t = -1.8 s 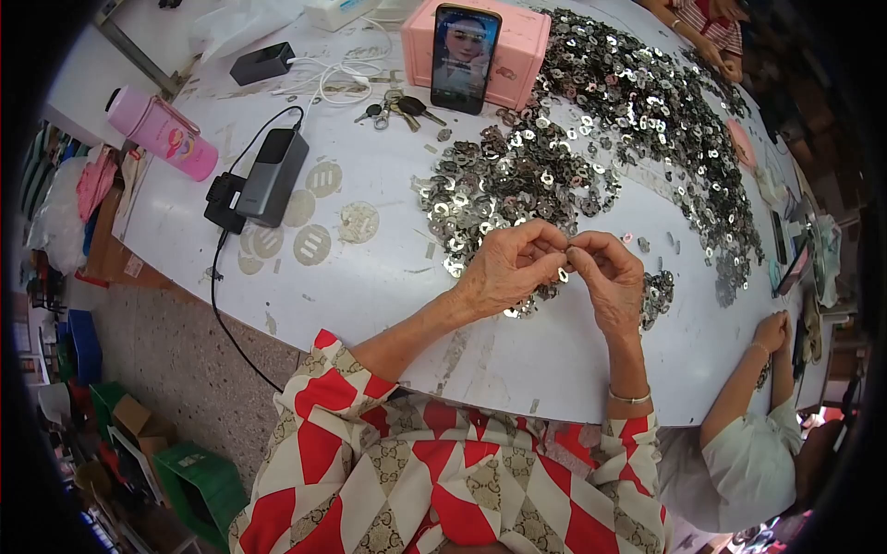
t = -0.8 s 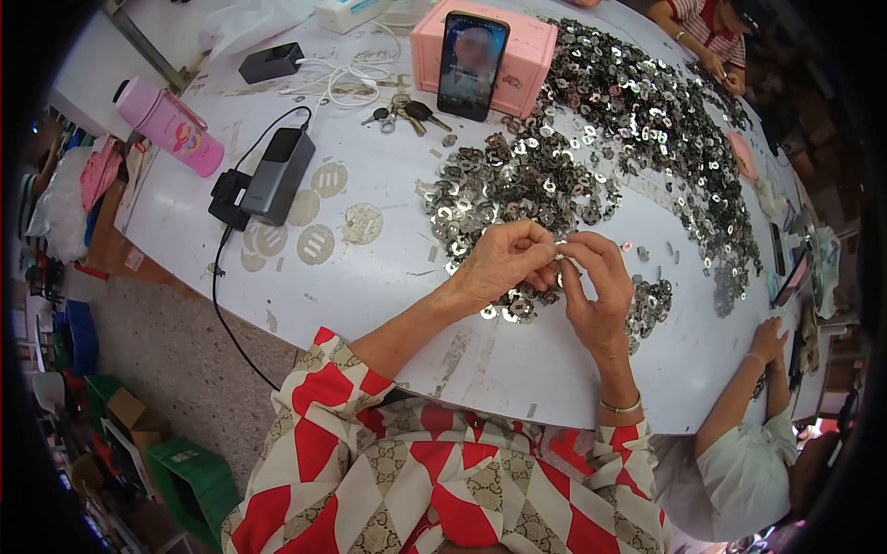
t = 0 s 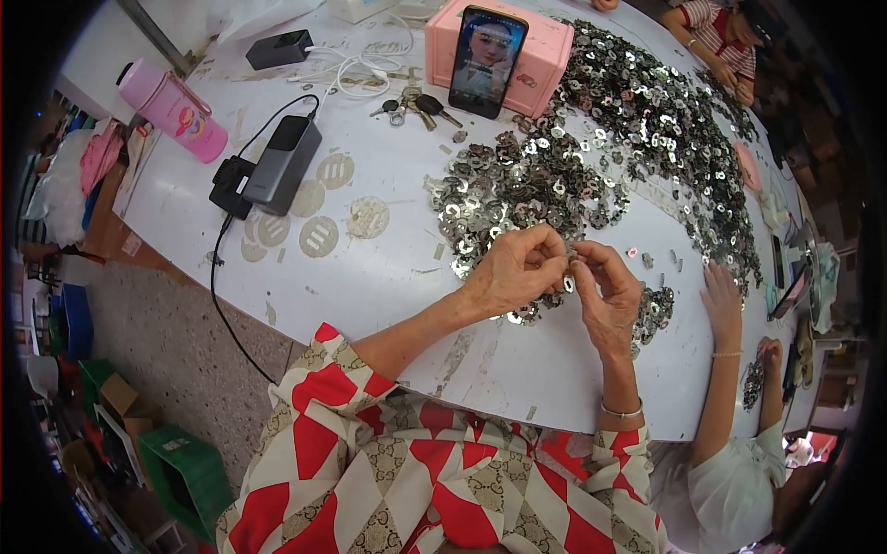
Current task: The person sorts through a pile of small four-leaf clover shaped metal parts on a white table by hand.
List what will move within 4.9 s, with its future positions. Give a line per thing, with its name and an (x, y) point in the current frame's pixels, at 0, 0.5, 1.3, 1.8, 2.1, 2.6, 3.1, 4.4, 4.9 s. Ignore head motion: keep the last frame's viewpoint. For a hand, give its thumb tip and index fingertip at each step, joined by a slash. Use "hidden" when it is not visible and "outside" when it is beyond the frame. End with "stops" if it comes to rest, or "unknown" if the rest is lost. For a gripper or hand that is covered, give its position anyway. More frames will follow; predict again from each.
small clover-shaped metal part: (571, 259) (571, 257) (572, 256) (570, 257) (570, 258) (570, 258) (567, 250) (588, 274) hidden
left hand: (562, 263)/(561, 264) (563, 265)/(562, 265) (562, 265)/(560, 265) (561, 263)/(560, 265) (562, 263)/(560, 265) (562, 264)/(560, 265) (555, 252)/(555, 256) (554, 252)/(555, 261) (546, 233)/(549, 238)
right hand: (573, 265)/(575, 246) (576, 265)/(574, 246) (577, 264)/(577, 247) (578, 264)/(574, 249) (577, 264)/(574, 249) (579, 264)/(576, 249) (593, 253)/(577, 240) (591, 279)/(589, 262) (601, 283)/(605, 271)

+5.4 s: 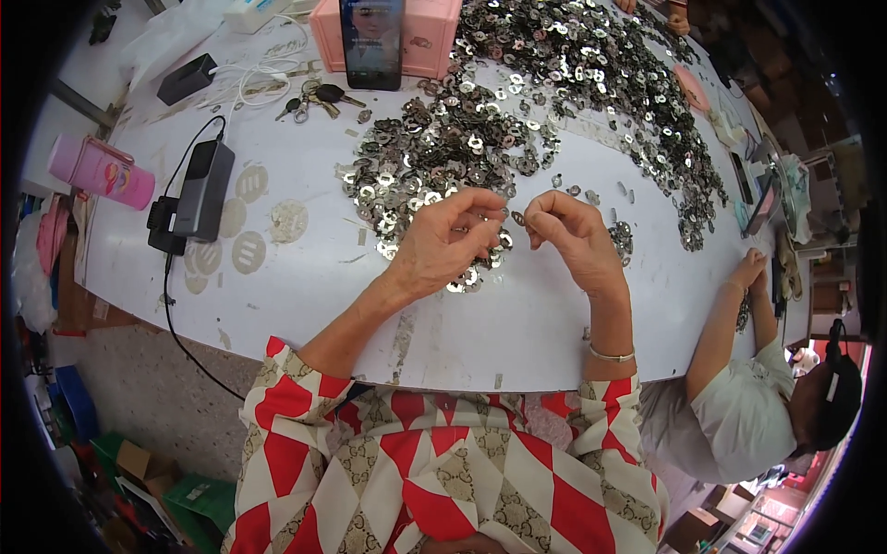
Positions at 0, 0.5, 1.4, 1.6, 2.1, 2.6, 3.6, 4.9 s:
left hand: (494, 219)/(498, 209) (488, 215)/(491, 221) (487, 217)/(492, 215) (474, 198)/(479, 194) (478, 202)/(477, 192) (495, 213)/(496, 203) (491, 204)/(490, 206) (481, 201)/(485, 200)
right hand: (527, 219)/(527, 224) (576, 187)/(579, 181) (553, 226)/(552, 223) (541, 213)/(545, 201) (510, 205)/(506, 188) (510, 206)/(502, 197) (503, 217)/(501, 203) (519, 203)/(500, 197)

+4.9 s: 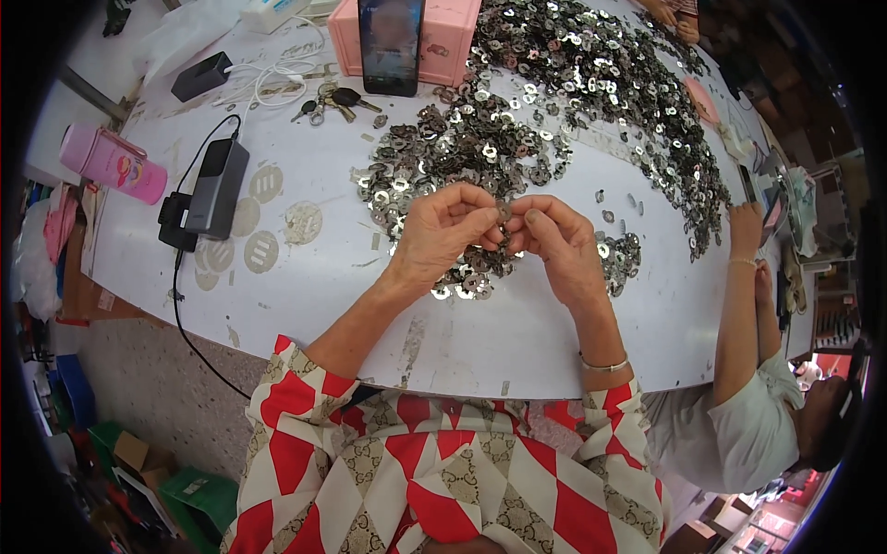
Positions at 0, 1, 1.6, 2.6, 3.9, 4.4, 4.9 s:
small clover-shaped metal part: (504, 212) (524, 232) hidden hidden hidden hidden hidden
small clover-shaped metal part: hidden hidden (513, 244) (515, 222) (517, 226) stops
left hand: (492, 210)/(496, 210) (497, 239)/(510, 234) (487, 214)/(494, 199) (504, 221)/(506, 219) (507, 225)/(514, 218) (509, 231)/(510, 224) (507, 229)/(508, 225)
right hand: (530, 213)/(511, 207) (540, 226)/(530, 218) (518, 255)/(517, 237) (520, 231)/(524, 214) (527, 223)/(522, 220) stops

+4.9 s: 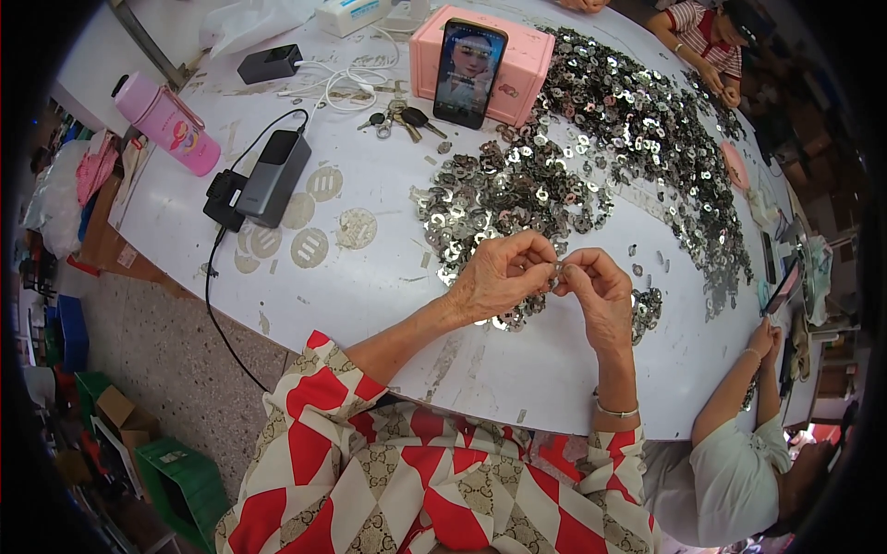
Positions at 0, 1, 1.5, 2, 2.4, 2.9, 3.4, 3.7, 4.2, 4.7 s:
left hand: (549, 269)/(550, 265) (549, 270)/(548, 267) (536, 265)/(548, 257) (543, 269)/(548, 247) (542, 264)/(546, 258) (530, 246)/(535, 238) (543, 261)/(545, 240) (553, 272)/(554, 268) (552, 266)/(554, 258) (547, 266)/(549, 256)
right hand: (567, 267)/(563, 263) (568, 267)/(562, 263) (584, 253)/(564, 253) (571, 266)/(568, 256) (572, 271)/(574, 259) (601, 288)/(603, 275) (565, 277)/(568, 268) (562, 272)/(565, 266) (566, 272)/(565, 265) (557, 274)/(561, 265)

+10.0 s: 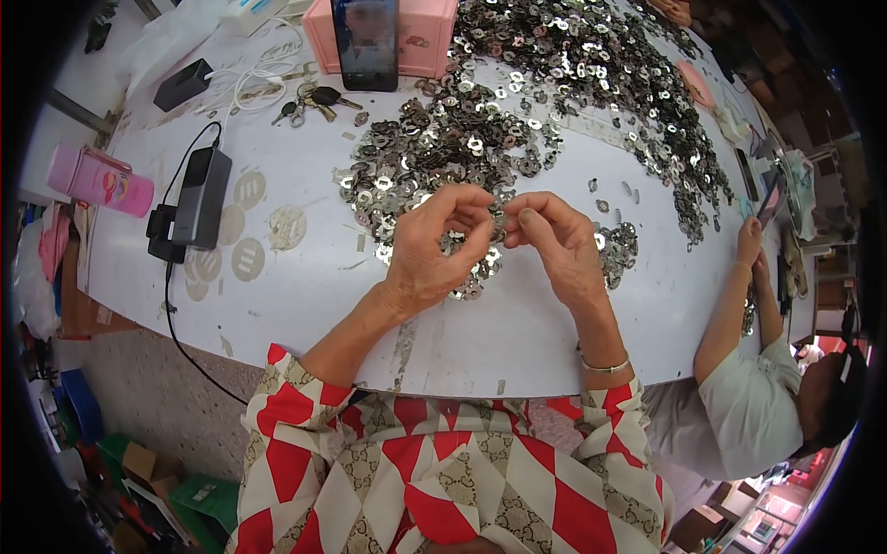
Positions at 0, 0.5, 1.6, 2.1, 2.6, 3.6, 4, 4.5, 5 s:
small clover-shaped metal part: hidden hidden (510, 216) (509, 213) (504, 210) (498, 217) (499, 212) (495, 205) (496, 217)
left hand: (484, 224)/(484, 199) (461, 197)/(460, 179) (501, 230)/(501, 215) (502, 229)/(503, 214) (498, 221)/(501, 219) (488, 211)/(488, 208) (487, 210)/(487, 206) (482, 207)/(479, 199) (477, 223)/(486, 217)
right hand: (520, 213)/(506, 207) (549, 215)/(553, 200) (512, 210)/(508, 209) (514, 211)/(512, 212) (511, 214)/(514, 213) (511, 213)/(505, 208) (516, 210)/(510, 205) (521, 206)/(507, 202) (510, 215)/(495, 209)

